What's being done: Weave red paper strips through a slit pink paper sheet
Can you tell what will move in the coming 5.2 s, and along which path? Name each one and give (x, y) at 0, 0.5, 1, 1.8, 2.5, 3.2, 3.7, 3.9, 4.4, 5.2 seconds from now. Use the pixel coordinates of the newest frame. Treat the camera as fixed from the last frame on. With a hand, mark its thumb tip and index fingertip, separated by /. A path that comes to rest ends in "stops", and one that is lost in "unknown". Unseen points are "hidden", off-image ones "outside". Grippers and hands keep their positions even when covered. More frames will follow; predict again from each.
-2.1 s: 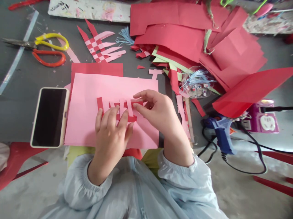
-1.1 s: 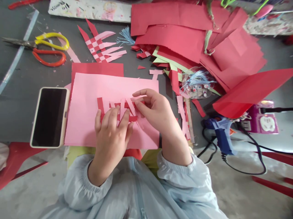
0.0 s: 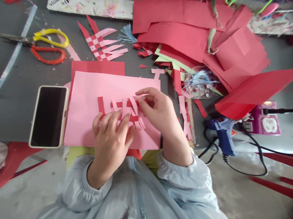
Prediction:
red paper strips: (125, 110) (123, 108) (121, 111) (120, 111) (120, 111) (120, 110) (121, 110) (121, 109) (122, 109) (123, 104)
left hand: (128, 127)/(131, 116) (130, 126)/(132, 117) (98, 118)/(104, 114) (101, 118)/(104, 116) (104, 118)/(107, 115) (99, 108)/(101, 101) (105, 95)/(112, 95) (110, 96)/(116, 97) (114, 101)/(119, 106) (120, 104)/(123, 99)

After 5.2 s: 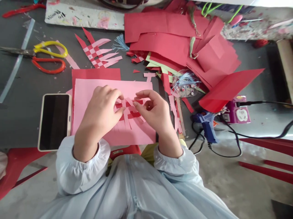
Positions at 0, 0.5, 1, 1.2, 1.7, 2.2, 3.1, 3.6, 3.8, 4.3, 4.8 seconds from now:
red paper strips: (122, 106) (128, 105) (129, 104) (130, 103) (130, 102) (131, 102) (122, 109) stops
left hand: (119, 107)/(122, 102) (121, 109)/(122, 109) (126, 107)/(123, 103) (126, 105)/(122, 105) (126, 103)/(122, 106) (126, 99)/(122, 105) (101, 108)/(111, 108) (99, 107)/(106, 105) (103, 107)/(108, 104) (109, 105)/(113, 101) (109, 104)/(113, 97)
right hand: (136, 104)/(137, 97) (132, 108)/(136, 105) (140, 105)/(138, 104) (140, 104)/(138, 103) (142, 102)/(140, 102) (142, 102)/(140, 102) (148, 101)/(143, 101) (139, 95)/(140, 100) (141, 99)/(141, 102) (142, 102)/(142, 104) (143, 103)/(143, 104)

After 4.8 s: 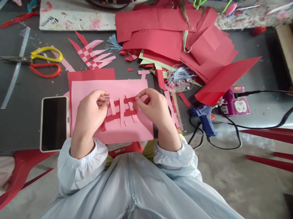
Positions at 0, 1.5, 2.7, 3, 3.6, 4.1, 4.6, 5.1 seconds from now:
left hand: (105, 104)/(109, 97) (106, 103)/(109, 97) (106, 109)/(102, 114) (111, 121)/(104, 126) (109, 126)/(103, 130) (107, 110)/(108, 108) (103, 107)/(106, 105) (101, 107)/(105, 106)

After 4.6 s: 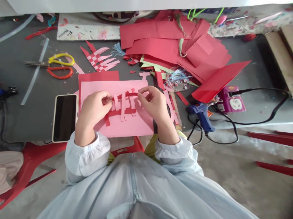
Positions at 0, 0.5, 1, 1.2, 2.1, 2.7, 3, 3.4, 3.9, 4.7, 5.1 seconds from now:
red paper strips: (120, 104) (120, 103) (123, 102) (126, 102) (122, 101) (119, 103) stops
slit pink paper piece: (123, 106) (123, 106) (126, 105) (128, 104) (125, 104) (122, 106) (123, 106) (123, 105) (123, 105) (124, 104) (125, 100)
left hand: (108, 103)/(111, 102) (107, 103)/(110, 103) (112, 101)/(114, 103) (114, 103)/(115, 106) (110, 102)/(112, 103) (110, 101)/(111, 101) (110, 101)/(111, 102) (108, 102)/(110, 103) (109, 101)/(110, 102) (117, 101)/(120, 100) (114, 101)/(117, 102)
right hand: (140, 96)/(140, 96) (139, 97)/(139, 96) (137, 97)/(136, 95) (136, 97)/(136, 95) (138, 96)/(138, 94) (126, 99)/(116, 94) (127, 99)/(115, 97) (136, 94)/(125, 88) (127, 93)/(126, 93) (130, 97)/(128, 98) (141, 93)/(139, 94)

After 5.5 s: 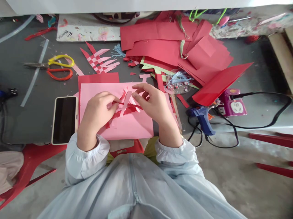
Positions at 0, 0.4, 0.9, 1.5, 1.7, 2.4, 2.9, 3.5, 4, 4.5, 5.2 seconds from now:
red paper strips: (120, 107) (120, 107) (120, 108) (120, 108) (120, 108) (120, 109) (121, 108) (121, 105) (120, 101) stops
left hand: (116, 104)/(119, 105) (118, 105)/(120, 106) (117, 104)/(119, 106) (117, 104)/(119, 106) (117, 104)/(119, 107) (115, 104)/(119, 106) (116, 104)/(119, 105) (115, 104)/(119, 105) (114, 101)/(115, 97) (114, 100)/(116, 102) (115, 101)/(115, 102)
right hand: (132, 95)/(131, 90) (131, 95)/(128, 96) (140, 91)/(136, 89) (138, 86)/(134, 91) (139, 86)/(132, 88) (141, 78)/(134, 83) (128, 89)/(123, 93) (123, 99)/(118, 100) (124, 94)/(122, 96) (123, 97)/(121, 99) (124, 96)/(119, 94)

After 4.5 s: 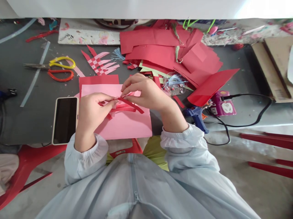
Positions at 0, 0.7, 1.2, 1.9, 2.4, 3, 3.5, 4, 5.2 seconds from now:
red paper strips: (121, 101) (121, 101) (120, 100) (118, 100) (118, 99) (119, 101) (119, 101) (115, 98) (112, 98)
slit pink paper piece: (123, 104) (124, 101) (123, 102) (120, 104) (122, 104) (128, 99) (127, 98) (126, 100) (120, 102)
left hand: (115, 100)/(117, 102) (116, 101)/(116, 103) (116, 100)/(116, 102) (115, 99)/(116, 99) (117, 99)/(118, 100) (115, 100)/(117, 102) (115, 100)/(117, 102) (110, 98)/(112, 99) (111, 97)/(112, 98)
right hand: (124, 97)/(122, 99) (125, 97)/(120, 95) (121, 95)/(119, 98) (122, 95)/(119, 96) (121, 96)/(119, 100) (141, 82)/(140, 83) (136, 84)/(134, 84) (136, 82)/(134, 78) (125, 99)/(130, 92)

